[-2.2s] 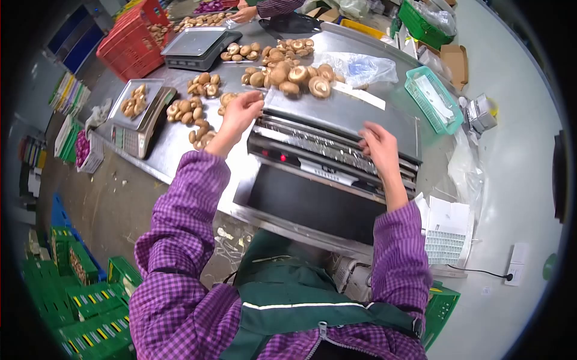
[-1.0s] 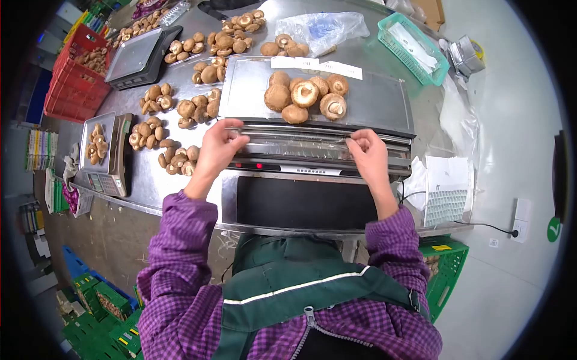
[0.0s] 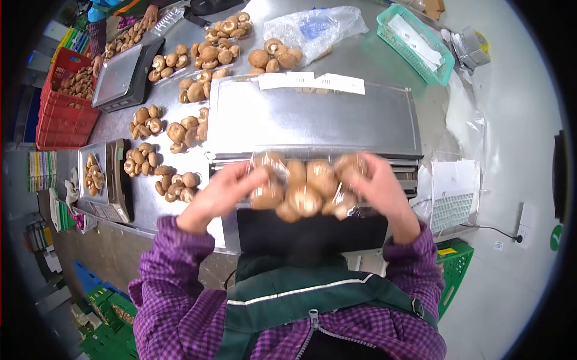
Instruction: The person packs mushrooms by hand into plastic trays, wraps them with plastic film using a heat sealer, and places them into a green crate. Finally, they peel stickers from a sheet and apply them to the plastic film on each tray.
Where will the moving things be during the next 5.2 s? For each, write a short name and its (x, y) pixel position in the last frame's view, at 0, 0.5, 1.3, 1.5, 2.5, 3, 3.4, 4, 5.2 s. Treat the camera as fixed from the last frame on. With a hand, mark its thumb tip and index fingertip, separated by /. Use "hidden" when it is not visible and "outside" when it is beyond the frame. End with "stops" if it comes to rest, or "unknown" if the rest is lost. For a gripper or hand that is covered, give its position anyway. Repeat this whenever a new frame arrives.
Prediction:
clear tray of mushrooms: (307, 186) (305, 247) (325, 289) (363, 267) (430, 284) hidden hidden hidden hidden
clear tray of mushrooms: (177, 184) (177, 184) (177, 184) (177, 184) (177, 184) (177, 184) (181, 182) (197, 171) (297, 135)
clear plastic wrapping film: (307, 171) (317, 166) (317, 166) (317, 166) (317, 166) (317, 166) (317, 166) (317, 166) (303, 107)
left hand: (265, 174)/(272, 171) (271, 253)/(272, 255) (319, 279)/(324, 273) (368, 263)/(367, 253) (380, 279)/(379, 270) (179, 213)/(179, 206) (155, 185)/(158, 180) (156, 188)/(149, 163) (158, 101)/(189, 102)
right hand: (344, 175)/(340, 166) (345, 243)/(345, 241) (343, 295)/(334, 283) (357, 299)/(365, 278) (437, 285)/(437, 281) (225, 253)/(218, 232) (205, 194)/(209, 179) (253, 184)/(249, 158) (440, 85)/(412, 64)

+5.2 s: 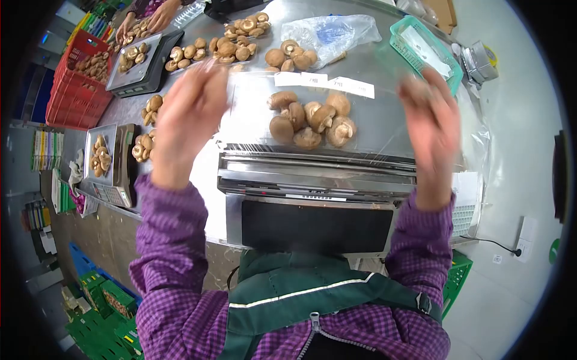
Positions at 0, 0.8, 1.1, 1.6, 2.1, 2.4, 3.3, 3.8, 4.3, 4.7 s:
clear tray of mushrooms: (312, 119) (308, 238) (303, 249) (301, 285) (363, 259) (411, 302) (435, 277) hidden hidden hidden
clear tray of mushrooms: (133, 56) (133, 56) (133, 56) (133, 56) (133, 56) (133, 56) (133, 56) (246, 92) (311, 120) (311, 120)
clear plastic wrapping film: (316, 103) (316, 163) (316, 163) (316, 163) (316, 163) (316, 163) (316, 163) (316, 163) (316, 163) (301, 182)
left hand: (187, 74)/(216, 79) (273, 209)/(284, 225) (263, 243)/(270, 250) (308, 284)/(313, 271) (374, 273)/(374, 263) (399, 298)/(401, 288) (372, 273)/(371, 264) (201, 97)/(204, 91) (255, 143)/(248, 132) (233, 200)/(231, 179)
right hand: (443, 83)/(418, 65) (342, 226)/(344, 231) (354, 237)/(351, 238) (332, 294)/(321, 285) (405, 305)/(403, 277) (423, 319)/(422, 317) (456, 272)/(458, 268) (295, 109)/(297, 101) (368, 143)/(372, 135) (373, 189)/(370, 185)

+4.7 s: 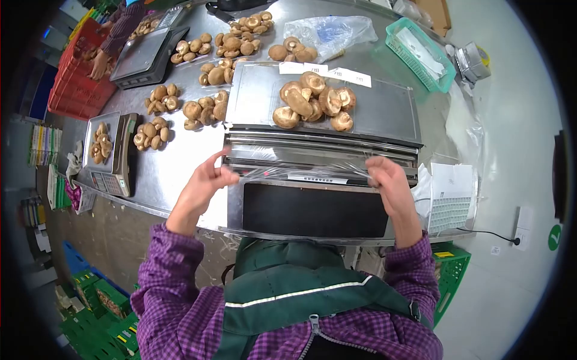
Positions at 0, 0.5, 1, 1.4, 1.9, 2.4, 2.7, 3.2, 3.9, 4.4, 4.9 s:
clear tray of mushrooms: (315, 103) (313, 100) (307, 210) (308, 230) (311, 254) (356, 271) (427, 275) (400, 328) hidden hidden hidden
clear plastic wrapping film: (302, 168) (312, 115) (312, 175) (312, 151) stops
left hand: (238, 175)/(237, 156) (279, 70)/(279, 73) (275, 181)/(283, 195) (264, 226)/(267, 235) (301, 266)/(303, 255) (321, 251)/(324, 247) (392, 254)/(391, 244) (386, 269)/(384, 261) (367, 245)/(366, 236) (180, 136)/(180, 133) (178, 125)/(179, 121)
right hand: (373, 164)/(370, 161) (345, 82)/(353, 70) (338, 206)/(335, 197) (345, 222)/(346, 223) (333, 242)/(314, 247) (414, 271)/(389, 248) (420, 302)/(422, 295) (398, 330)/(396, 331) (442, 279)/(443, 277) (207, 95)/(212, 91) (202, 93)/(216, 101)

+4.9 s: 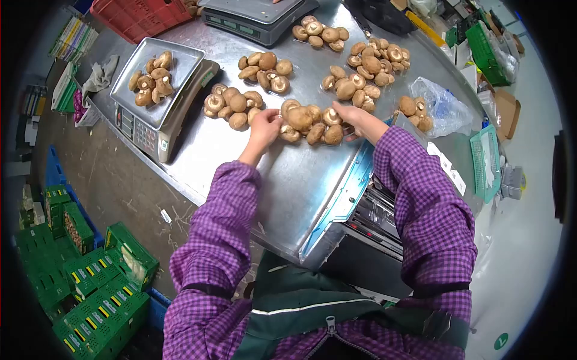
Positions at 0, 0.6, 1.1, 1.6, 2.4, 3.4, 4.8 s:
clear tray of mushrooms: (311, 123) (436, 193) (440, 203) (440, 203) (380, 286) (372, 326) hidden
clear plastic wrapping film: (379, 211) (379, 211) (382, 214) (430, 167) (391, 216) stops
left hand: (282, 119)/(281, 113) (413, 177)/(412, 165) (388, 227)/(388, 206) (470, 160)/(462, 161) (373, 273)/(361, 276) (377, 325)/(374, 312) (366, 248)/(364, 241)
right hand: (333, 103)/(335, 117) (466, 194)/(452, 195) (443, 251)/(442, 249) (502, 213)/(503, 195) (402, 291)/(398, 284) (395, 315)/(382, 317) (465, 298)/(466, 294)

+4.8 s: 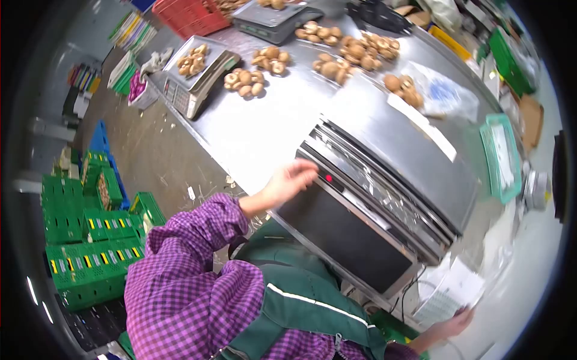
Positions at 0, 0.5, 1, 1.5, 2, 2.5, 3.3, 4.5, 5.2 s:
clear tray of mushrooms: (244, 82) (249, 85) (276, 78) (408, 149) (410, 149) (410, 149) (332, 249) (378, 319) (365, 342)
clear plastic wrapping film: (383, 184) (383, 184) (383, 184) (383, 184) (363, 192) (405, 130) (377, 187) stops
left hand: (313, 177)/(316, 175) (226, 74)/(226, 76) (243, 68)/(247, 65) (383, 133)/(374, 111) (321, 158)/(322, 143) (395, 89)/(395, 90) (315, 221)/(312, 234) (366, 306)/(375, 297) (364, 311)/(370, 303)
right hand: (464, 311)/(468, 308) (265, 90)/(268, 90) (308, 80)/(308, 76) (438, 179)/(437, 168) (421, 228)/(422, 226) (466, 139)/(469, 131) (359, 265)/(361, 261) (377, 340)/(386, 328) (354, 347)/(359, 346)

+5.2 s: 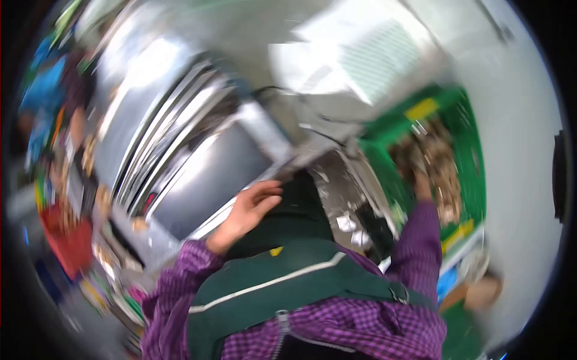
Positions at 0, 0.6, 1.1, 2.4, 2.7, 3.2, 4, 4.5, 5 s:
clear tray of mushrooms: (53, 203) (53, 203) (129, 226) (113, 145) (107, 154) (104, 153) (96, 155) (111, 146) (111, 146)
single brown mushroom: hidden hidden hidden hidden (152, 248) (131, 237) (86, 136) (111, 127) (111, 127)
clear plastic wrapping film: (174, 145) (174, 145) (174, 145) (174, 145) (174, 145) (174, 145) (174, 145) (174, 145) (173, 173)
left hand: (276, 200)/(278, 184) (124, 235)/(125, 232) (136, 228)/(138, 224) (109, 171)/(111, 164) (140, 235)/(130, 234) (134, 236)/(128, 235) (96, 170)/(81, 168) (108, 189)/(100, 181) (128, 231)/(125, 218)
right hand: (411, 175)/(413, 168) (134, 246)/(129, 226) (138, 217)/(135, 198) (121, 126)/(128, 110) (120, 147)/(114, 130) (116, 146)/(108, 128) (96, 146)/(82, 125) (121, 129)/(124, 112) (150, 152)/(152, 150)

